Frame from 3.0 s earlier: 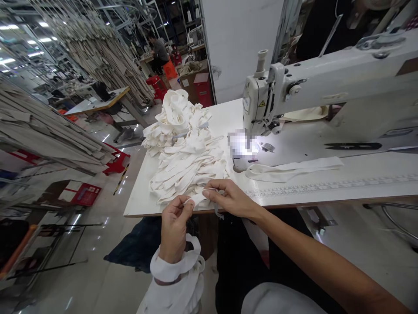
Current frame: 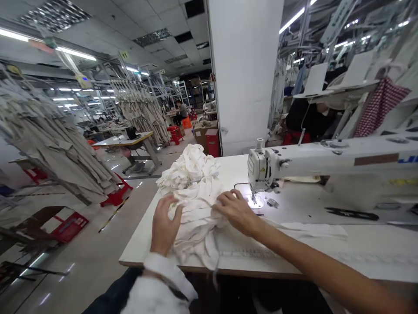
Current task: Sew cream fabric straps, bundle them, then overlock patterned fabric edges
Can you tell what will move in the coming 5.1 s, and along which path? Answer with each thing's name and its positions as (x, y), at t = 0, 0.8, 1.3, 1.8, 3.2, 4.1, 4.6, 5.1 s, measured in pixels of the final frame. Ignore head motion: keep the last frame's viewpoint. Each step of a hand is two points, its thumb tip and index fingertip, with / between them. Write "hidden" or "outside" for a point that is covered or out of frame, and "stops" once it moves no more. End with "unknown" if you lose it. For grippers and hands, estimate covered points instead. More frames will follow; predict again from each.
loose pile of cream straps: (197, 220) (234, 218) (234, 218) (234, 218) (234, 218) (234, 218) (237, 226) (224, 230)
bunch of cream strap loops: (160, 288) outside outside outside (339, 204) (355, 219) stops
single long cream strap: (307, 229) (307, 229) (307, 229) (307, 229) (306, 214) (290, 180) hidden hidden
left hand: (184, 206)/(183, 203) (197, 199)/(194, 196) (162, 233)/(164, 231) outside/(276, 310) (322, 216)/(318, 221) (341, 197)/(334, 184) (226, 205)/(219, 194) (215, 214)/(211, 211)
right hand: (225, 206)/(214, 208) outside/(205, 241) unknown

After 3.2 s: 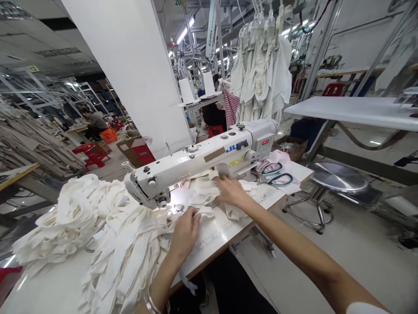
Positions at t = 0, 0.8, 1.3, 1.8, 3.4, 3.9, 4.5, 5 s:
loose pile of cream straps: (127, 257) (127, 257) (133, 270) (119, 286) (139, 279) (135, 251) (121, 249) (121, 249)
bunch of cream strap loops: (216, 194) (219, 205) stops
grey-blue fabric tie strip: (187, 282) (187, 282) (187, 282) (187, 282) outside outside hidden (68, 187)
single long cream strap: (199, 212) (181, 190) hidden hidden hidden hidden hidden hidden
left hand: (200, 214)/(199, 219) (205, 194)/(202, 184) (119, 251)/(115, 238) (107, 270)/(110, 264) outside unknown
right hand: (215, 197)/(215, 179) (245, 182)/(248, 183) (147, 248)/(160, 231) (114, 269)/(133, 239) (110, 251)/(110, 264) (130, 248)/(127, 253) outside (47, 168)/(62, 177)

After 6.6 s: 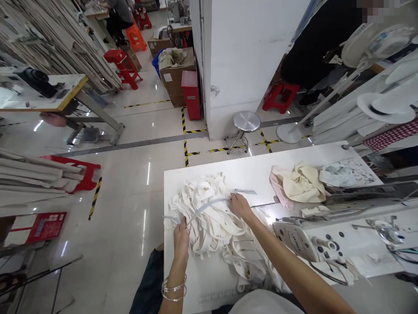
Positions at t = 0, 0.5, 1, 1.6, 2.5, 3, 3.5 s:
bundle of cream straps: (205, 214) (207, 219) (191, 236) (192, 245) (197, 220) (220, 213) (211, 234)
grey-blue fabric tie strip: (208, 204) (202, 210) (160, 204) (192, 220) (208, 205) (208, 216) (208, 228)
left hand: (184, 219)/(186, 217) (196, 211)/(203, 207) (185, 214)/(185, 208) (174, 219)/(184, 220) unknown

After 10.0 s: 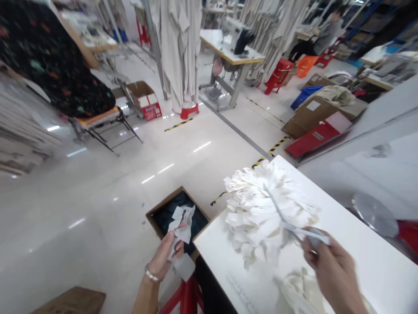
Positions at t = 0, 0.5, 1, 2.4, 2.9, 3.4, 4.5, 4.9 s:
bundle of cream straps: (266, 212) (287, 219) (310, 223) stops
grey-blue fabric tie strip: (287, 225) (251, 201) (254, 199) (245, 195) stops
white paper ticket: (182, 231) (178, 276) hidden hidden hidden hidden hidden (336, 218)
left hand: (172, 230)/(185, 228) (184, 241)/(183, 239) (244, 308)/(209, 222) outside outside outside (322, 254)/(283, 234) (277, 196)/(266, 197)
right hand: (307, 232)/(303, 232) (315, 237)/(297, 232) outside/(368, 276) outside/(368, 282) outside/(333, 277) outside/(392, 258) (342, 224)/(317, 226) (281, 197)/(278, 197)

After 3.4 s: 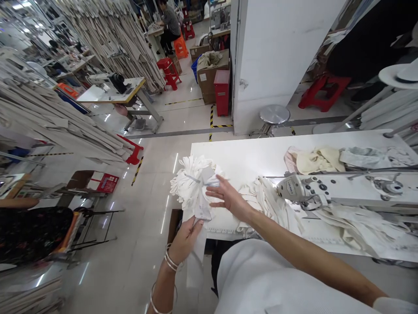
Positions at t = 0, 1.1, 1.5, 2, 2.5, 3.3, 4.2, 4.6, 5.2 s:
grey-blue fabric tie strip: (201, 182) (201, 182) (201, 182) (206, 179) (218, 194) (204, 185) (227, 188) (230, 181) (223, 199)
white paper ticket: (201, 202) (173, 201) (187, 184) (196, 176) (219, 176) stops
left hand: (205, 221)/(211, 218) (179, 206)/(179, 206) (190, 181)/(187, 186) (201, 171)/(202, 172) (209, 189)/(213, 183) (184, 164)/(186, 167) (209, 193)/(215, 185) (223, 199)/(228, 187) (222, 197)/(227, 201)
right hand: (216, 182)/(210, 179) (185, 187)/(187, 191) (194, 178)/(196, 178) (205, 173)/(206, 174) (226, 181)/(228, 180) (227, 191)/(233, 199) (238, 174)/(231, 188) (233, 173)/(231, 187) (240, 203)/(229, 196)

